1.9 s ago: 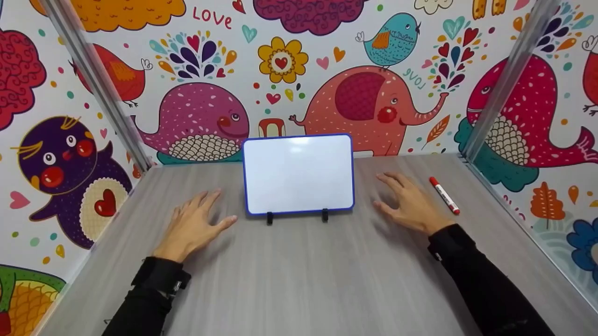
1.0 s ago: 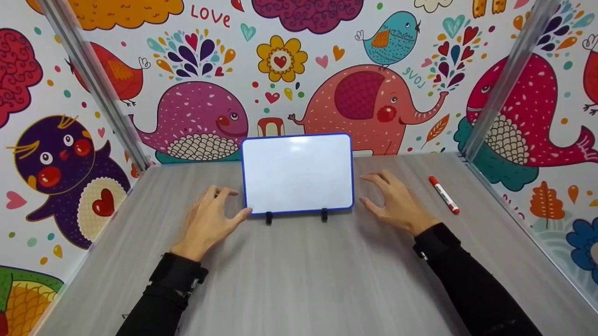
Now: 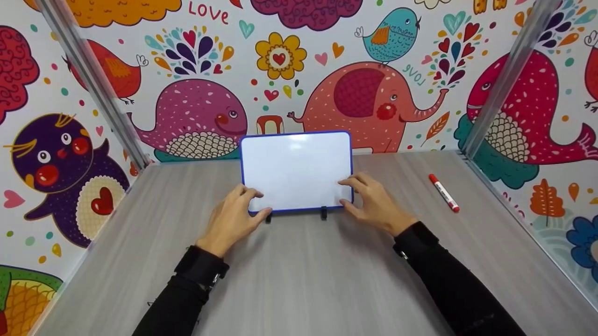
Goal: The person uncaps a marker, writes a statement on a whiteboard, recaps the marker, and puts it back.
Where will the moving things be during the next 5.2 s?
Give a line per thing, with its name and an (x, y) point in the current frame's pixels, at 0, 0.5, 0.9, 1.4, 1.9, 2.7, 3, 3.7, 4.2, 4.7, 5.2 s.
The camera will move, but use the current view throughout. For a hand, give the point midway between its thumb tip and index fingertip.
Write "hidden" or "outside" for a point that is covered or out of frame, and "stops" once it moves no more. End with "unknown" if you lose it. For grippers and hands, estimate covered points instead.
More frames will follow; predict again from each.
small blue-framed whiteboard: (297, 172) (297, 172) (297, 172) (297, 172) (297, 172) (298, 172) (297, 172) (297, 174) (300, 177) (304, 182) (308, 186)
left hand: (266, 209) (271, 212) (272, 215) (274, 217) (275, 218) (272, 216) (270, 217) (272, 219) (273, 223) (276, 229) (279, 235)
right hand: (338, 200) (330, 205) (324, 208) (319, 213) (318, 214) (320, 212) (320, 213) (323, 214) (325, 217) (330, 222) (334, 228)

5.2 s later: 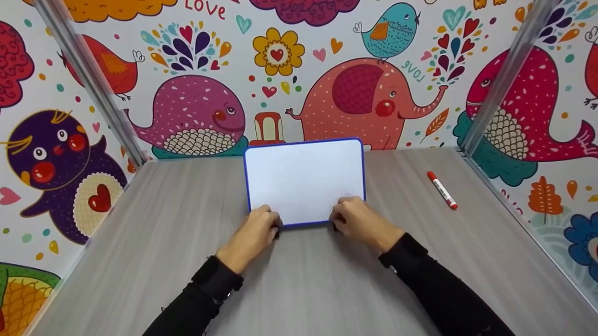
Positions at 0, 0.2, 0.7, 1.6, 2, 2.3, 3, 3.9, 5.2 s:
small blue-framed whiteboard: (306, 183) (307, 185) (310, 191) (313, 195) stops
left hand: (277, 232) (278, 234) (280, 240) (284, 245) stops
right hand: (331, 225) (332, 228) (336, 236) (339, 241) (339, 242) (344, 235) (369, 206) (418, 182) (443, 199)

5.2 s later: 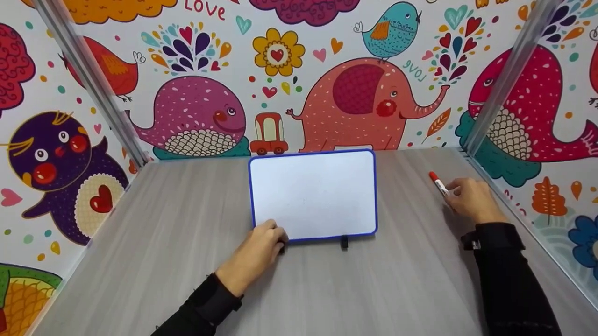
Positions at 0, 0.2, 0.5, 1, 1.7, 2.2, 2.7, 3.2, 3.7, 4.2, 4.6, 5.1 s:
white marker with red end: (443, 189) (443, 189) (443, 190) (443, 190) (443, 193) (433, 187) (423, 181) (412, 173) (402, 169) (394, 163) (387, 163) (372, 170)
red marker cap: (434, 175) (434, 176) (433, 177) (434, 177) (433, 177) (423, 170) (412, 161) (400, 153) (390, 146) (382, 138) (374, 137) (356, 146)
right hand: (445, 200) (445, 203) (444, 205) (446, 206) (446, 206) (437, 202) (427, 194) (415, 186) (406, 182) (402, 176) (395, 175) (381, 183)

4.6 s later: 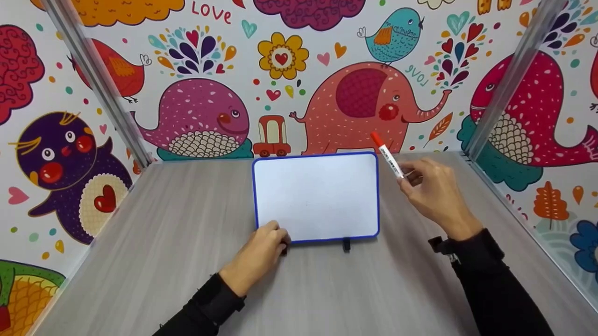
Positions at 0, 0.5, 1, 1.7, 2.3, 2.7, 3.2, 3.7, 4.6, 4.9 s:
white marker with red end: (392, 163) (378, 170) (360, 178) (345, 196) (336, 205) (332, 212) (329, 216) (329, 216) (341, 214) (344, 215)
red marker cap: (377, 139) (359, 148) (341, 163) (320, 185) (311, 198) (307, 209) (302, 217) (300, 219) (312, 225) (313, 225)
left hand: (285, 248) (285, 248) (286, 248) (288, 243) (296, 227) (308, 216) (311, 224) (310, 226) (323, 230) (324, 230)
right hand: (397, 178) (383, 185) (371, 196) (356, 209) (347, 217) (345, 221) (340, 224) (337, 223) (331, 222) (329, 226)

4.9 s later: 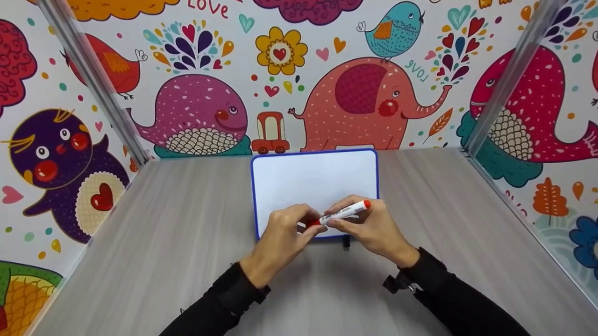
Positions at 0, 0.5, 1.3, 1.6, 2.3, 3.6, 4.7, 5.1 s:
white marker with red end: (344, 213) (350, 212) (403, 178) (402, 178) (399, 179) (394, 183) (380, 187) (366, 186)
red marker cap: (313, 223) (318, 222) (279, 206) (264, 202) (224, 203) (202, 222) hidden hidden
left hand: (324, 228) (326, 228) (283, 215) (268, 208) (227, 208) (203, 227) (230, 202) (250, 189)
right hand: (329, 224) (333, 223) (386, 184) (386, 184) (383, 184) (377, 187) (364, 192) (350, 191)

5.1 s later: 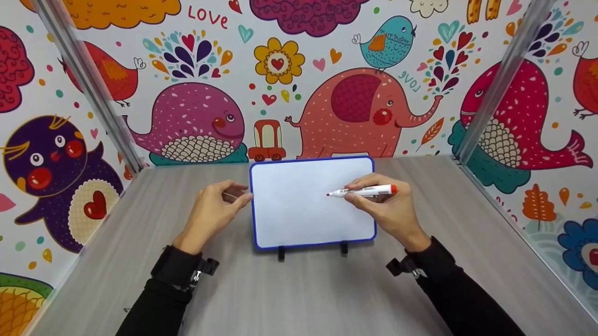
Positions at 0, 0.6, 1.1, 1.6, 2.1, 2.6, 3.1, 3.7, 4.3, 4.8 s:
white marker with red end: (364, 192) (338, 191) (313, 196) (289, 204) (284, 198) (282, 198) (281, 200) (282, 211) (282, 219) (282, 210)
right hand: (349, 197) (323, 197) (298, 202) (275, 207) (270, 201) (268, 201) (268, 203) (269, 215) (269, 224) (269, 213)

